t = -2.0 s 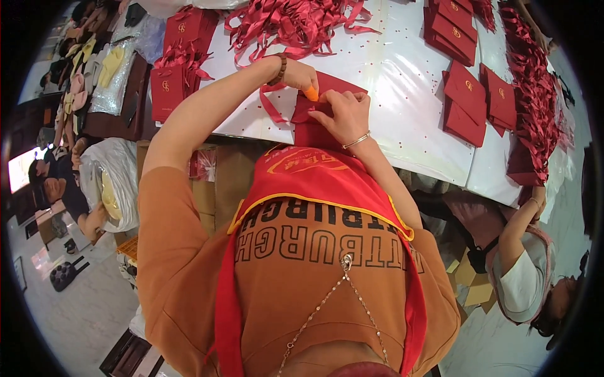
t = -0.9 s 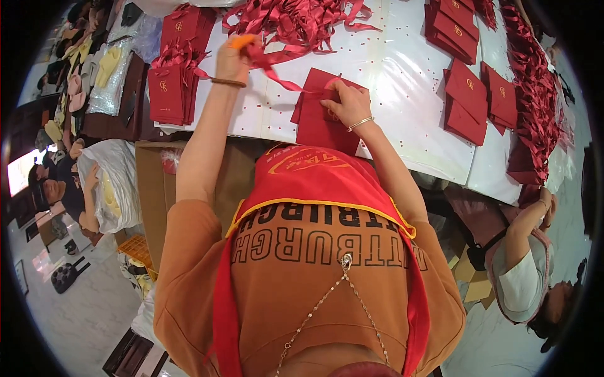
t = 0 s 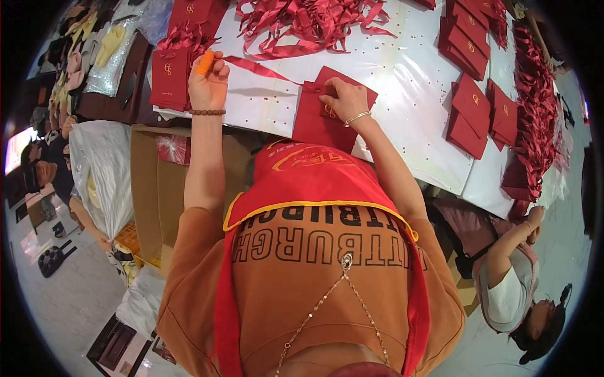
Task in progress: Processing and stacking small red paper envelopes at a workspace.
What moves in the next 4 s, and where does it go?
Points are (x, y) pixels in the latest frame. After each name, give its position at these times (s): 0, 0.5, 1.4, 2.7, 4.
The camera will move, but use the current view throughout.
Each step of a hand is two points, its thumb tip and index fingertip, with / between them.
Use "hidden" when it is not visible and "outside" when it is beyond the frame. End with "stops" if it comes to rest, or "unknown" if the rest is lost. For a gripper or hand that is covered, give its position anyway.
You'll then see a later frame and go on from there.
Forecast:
red satin ribbon: (260, 70) (279, 79) (299, 85) (303, 83) (305, 87)
left hand: (203, 56)/(209, 51) (247, 72)/(247, 60) (339, 97)/(338, 95) (335, 100)/(336, 96) (344, 102)/(344, 97)
right hand: (323, 98)/(328, 87) (323, 97)/(329, 86) (350, 105)/(355, 93) stops

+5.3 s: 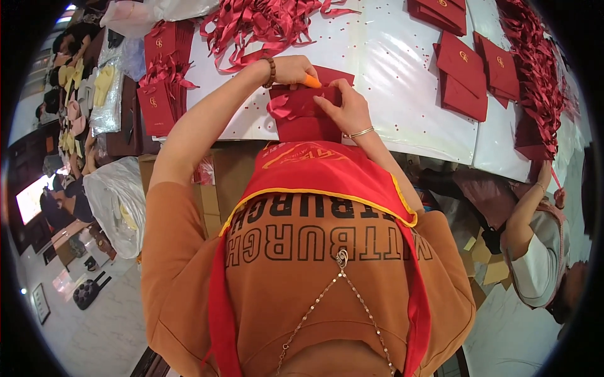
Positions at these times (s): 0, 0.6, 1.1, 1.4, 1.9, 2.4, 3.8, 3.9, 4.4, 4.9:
red paper bag with gold logo: (309, 113) (305, 115) (306, 116) (306, 115) (301, 114) (300, 101) (323, 109) stops
red satin ribbon: (279, 107) (289, 107) (294, 105) (291, 103) (284, 100) (302, 70) (318, 57) stops
red satin ribbon: hidden hidden hidden hidden hidden hidden (236, 71) (236, 69) (257, 70) (230, 78)
left hand: (318, 84)/(314, 89) (313, 78)/(313, 82) (325, 72)/(331, 77) (317, 86)/(328, 85) (307, 71)/(314, 69) (296, 90)/(303, 81) (285, 51)/(279, 42) (281, 50)/(276, 41) (254, 70)/(258, 63) (267, 78)/(256, 80)
right hand: (318, 99)/(331, 87) (319, 103)/(327, 93) (320, 104)/(325, 89) (322, 106)/(325, 90) (315, 106)/(321, 75) (319, 92)/(331, 61) (310, 95)/(310, 88) (313, 95)/(312, 88) (320, 88)/(320, 81) (317, 83)/(315, 72)

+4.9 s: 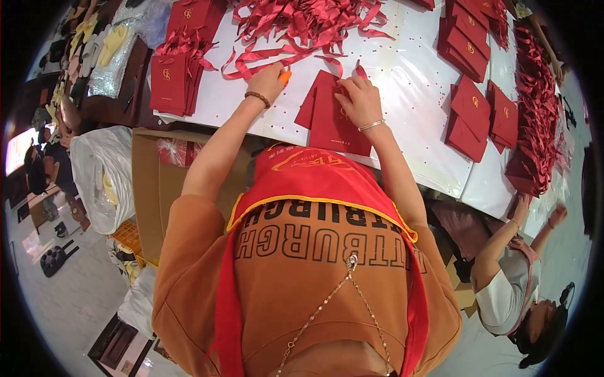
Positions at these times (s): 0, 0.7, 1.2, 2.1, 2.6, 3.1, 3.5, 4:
red paper bag with gold logo: (340, 121) (342, 129) (342, 129) (338, 129) (339, 127) (341, 133) (327, 124) (326, 122)
red satin ribbon: (360, 72) (360, 72) (360, 72) (360, 72) (360, 72) (365, 74) (351, 74) (345, 71)
red satin ribbon: (253, 68) (268, 90) (269, 91) (270, 82) (310, 109) (309, 102) (304, 100) (335, 86)
left hand: (290, 77)/(278, 77) (329, 102)/(331, 100) (332, 100)/(333, 98) (333, 103)/(326, 96) (336, 98)/(334, 99) (288, 69)/(277, 67) (300, 76)/(297, 73) (325, 92)/(320, 90)
right hand: (339, 95)/(341, 85) (341, 106)/(344, 94) (340, 108)/(341, 95) (342, 110)/(347, 103) (341, 113)/(343, 106) (346, 106)/(349, 98) (324, 99)/(329, 92) (347, 109)/(352, 97)

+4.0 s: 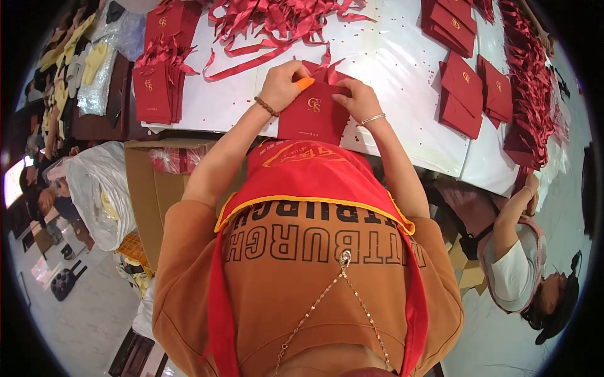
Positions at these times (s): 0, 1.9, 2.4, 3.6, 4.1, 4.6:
red paper bag with gold logo: (314, 112) (317, 116) (318, 114) (312, 110) (310, 112) (305, 98)
red satin ribbon: (327, 58) (334, 59) (339, 61) (322, 73) (345, 78) (322, 55)
red satin ribbon: (319, 74) (296, 91) (330, 81) (302, 109) (301, 112) (320, 76)
left hand: (309, 82)/(304, 80) (333, 99)/(332, 93) (330, 95)/(326, 89) (300, 61)/(293, 57) (329, 73)/(324, 77) (288, 30)/(290, 20)

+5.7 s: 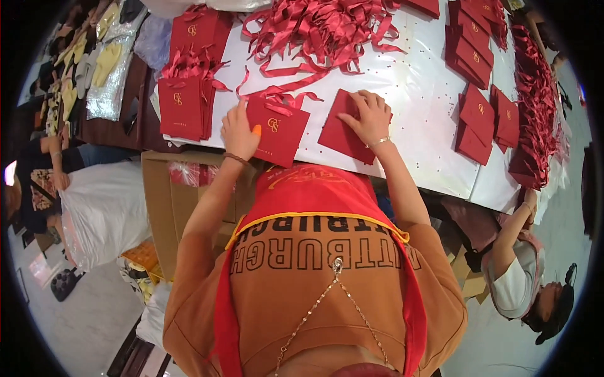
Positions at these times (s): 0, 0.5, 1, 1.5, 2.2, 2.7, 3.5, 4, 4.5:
red paper bag with gold logo: (351, 127) (365, 133) (367, 151) (356, 134) (355, 144) (358, 153) (361, 154) (360, 145) (360, 144)
red satin ribbon: (283, 72) (273, 70) (295, 72) (278, 77) (290, 96) (294, 95) (309, 121) (307, 100) (303, 97)
left hand: (258, 120)/(250, 100) (323, 74)/(319, 73) (366, 108)/(365, 96) (320, 92)/(322, 88) (335, 115)/(332, 113) (341, 116)/(337, 112) (343, 117)/(339, 116) (296, 70)/(275, 69) (275, 80)/(267, 66)
right hand: (345, 113)/(352, 97) (351, 111)/(358, 94) (377, 98)/(355, 101) (347, 113)/(363, 93) (343, 123)/(345, 111) (343, 121)/(344, 109) (352, 130)/(352, 122) (361, 120)/(365, 111) (361, 120)/(365, 111)

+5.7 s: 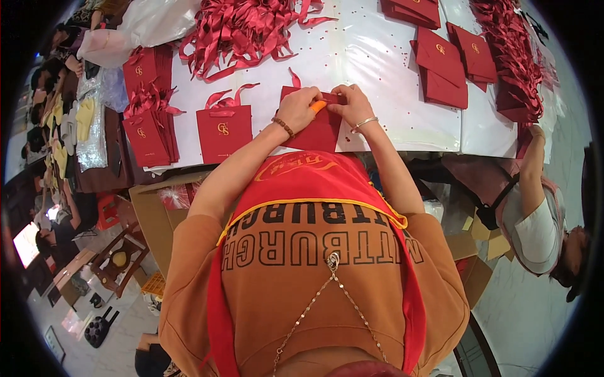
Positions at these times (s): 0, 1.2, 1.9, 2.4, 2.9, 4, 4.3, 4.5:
red paper bag with gold logo: (311, 121) (304, 125) (304, 125) (306, 124) (306, 123) (303, 127) stops
red satin ribbon: (294, 83) (275, 113) (281, 91) (283, 98) (281, 97) (302, 124) (303, 117) (307, 115)
left hand: (321, 103)/(317, 100) (313, 106)/(311, 102) (316, 106)/(314, 99) (310, 106)/(307, 106) (312, 105)/(307, 105) (317, 97)/(316, 100) (309, 76)/(306, 81) (312, 62)/(311, 67)
right hand: (329, 107)/(334, 95) (321, 107)/(323, 96) (326, 102)/(321, 95) (324, 104)/(324, 97) (324, 103)/(325, 99) (324, 108)/(324, 100) (325, 110)/(325, 103) (324, 113)/(324, 105)

